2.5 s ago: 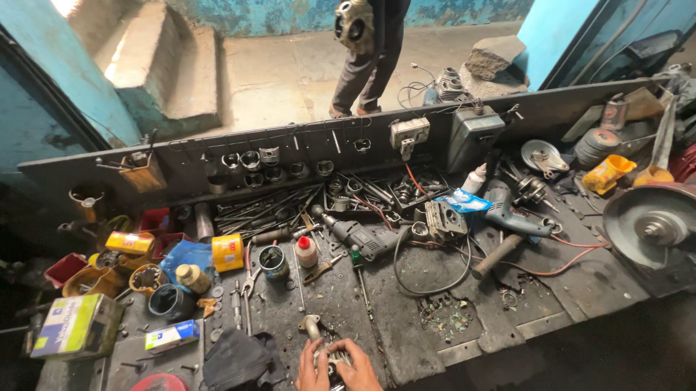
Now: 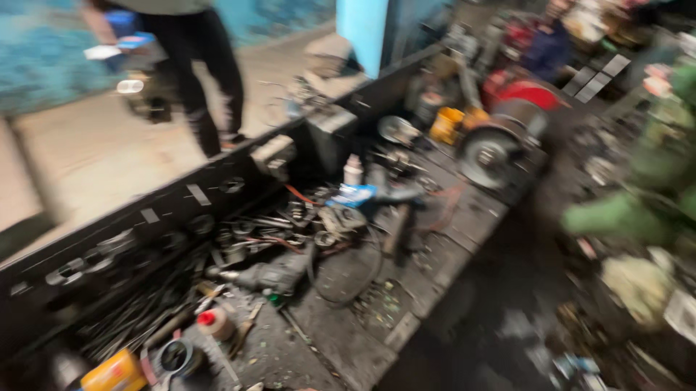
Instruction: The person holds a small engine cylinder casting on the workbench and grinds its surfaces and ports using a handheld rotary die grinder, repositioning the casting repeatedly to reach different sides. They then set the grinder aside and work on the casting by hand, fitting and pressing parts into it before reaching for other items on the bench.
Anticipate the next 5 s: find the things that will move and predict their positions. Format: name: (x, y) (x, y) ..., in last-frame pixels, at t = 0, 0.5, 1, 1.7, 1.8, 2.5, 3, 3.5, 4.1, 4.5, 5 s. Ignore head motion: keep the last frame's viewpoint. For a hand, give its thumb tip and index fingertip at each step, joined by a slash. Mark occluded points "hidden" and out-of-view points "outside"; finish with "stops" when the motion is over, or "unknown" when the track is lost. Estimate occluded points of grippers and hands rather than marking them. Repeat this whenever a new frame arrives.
steel crankshaft: hidden hidden hidden hidden hidden (259, 74) (278, 149) (321, 267) (316, 311) stops

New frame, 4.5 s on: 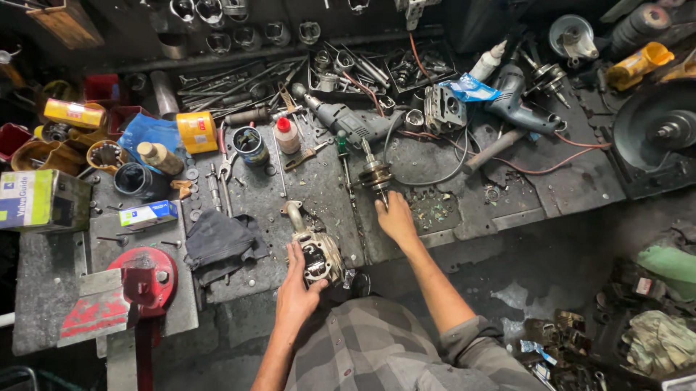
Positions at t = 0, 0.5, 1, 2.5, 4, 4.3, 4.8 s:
tarnished finned cylinder head with intake pipe: outside outside outside (428, 156) (414, 167) stops
small white and light-blue carton: hidden hidden outside hidden outside (420, 24) (385, 144)
small yellow carton: hidden hidden hidden hidden outside (458, 38) (373, 141)
right hand: (378, 200)/(387, 199) (377, 112)/(400, 83) outside (384, 157)/(402, 139) outside (418, 58)/(465, 27) (371, 156)/(394, 131)

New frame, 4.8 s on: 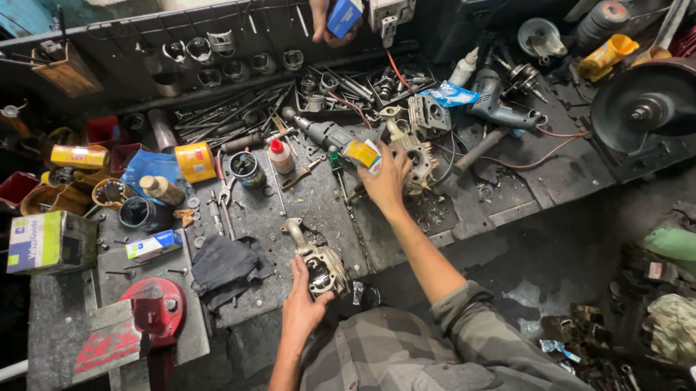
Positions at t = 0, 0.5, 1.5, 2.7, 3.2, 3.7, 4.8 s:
small yellow carton: (362, 153) (315, 221) (315, 221) (374, 134) stops
small dark-blue carton: (344, 16) (342, 42) (411, 158) stops
left hand: (332, 295)/(294, 252) (332, 293)/(294, 251) (334, 296)/(295, 255) (332, 295)/(295, 253) (333, 295)/(295, 253) (333, 295)/(290, 264) (307, 318)/(288, 307)
right hand: (363, 168)/(381, 142) (333, 62)/(353, 7) (384, 191)/(382, 183) (381, 134)/(390, 123) (332, 237)/(325, 215) (337, 253)/(328, 233) (338, 268)/(325, 250)

